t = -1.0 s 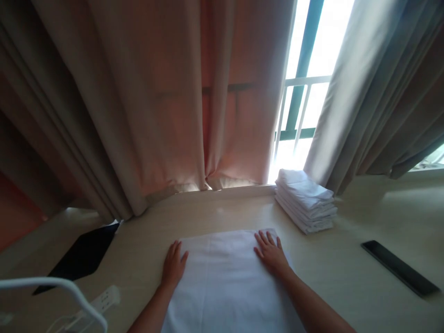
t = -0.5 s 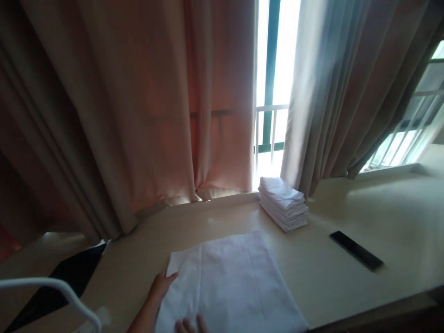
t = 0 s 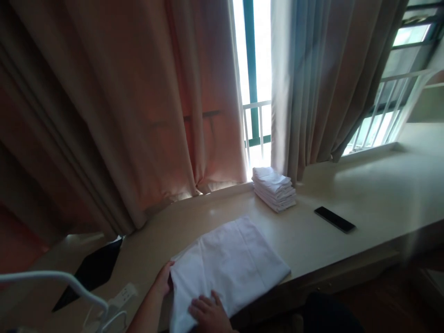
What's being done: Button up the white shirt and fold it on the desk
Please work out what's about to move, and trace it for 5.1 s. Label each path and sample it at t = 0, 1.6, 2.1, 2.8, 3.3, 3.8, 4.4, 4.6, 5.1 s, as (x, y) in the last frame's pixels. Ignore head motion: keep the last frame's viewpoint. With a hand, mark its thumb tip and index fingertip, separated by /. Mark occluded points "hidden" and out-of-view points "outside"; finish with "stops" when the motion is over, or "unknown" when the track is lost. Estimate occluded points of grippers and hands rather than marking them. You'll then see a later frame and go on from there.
white shirt: (225, 268) (273, 254) (259, 251) (252, 253) (252, 249) (246, 254) (245, 279) (245, 279) (243, 282)
right hand: (192, 330)/(187, 311) (299, 277)/(288, 279) (260, 278)/(262, 257) (262, 258)/(264, 242) (261, 256)/(263, 239) (259, 265)/(262, 247) (281, 283)/(260, 270) (287, 292)/(260, 274) (278, 289)/(259, 284)

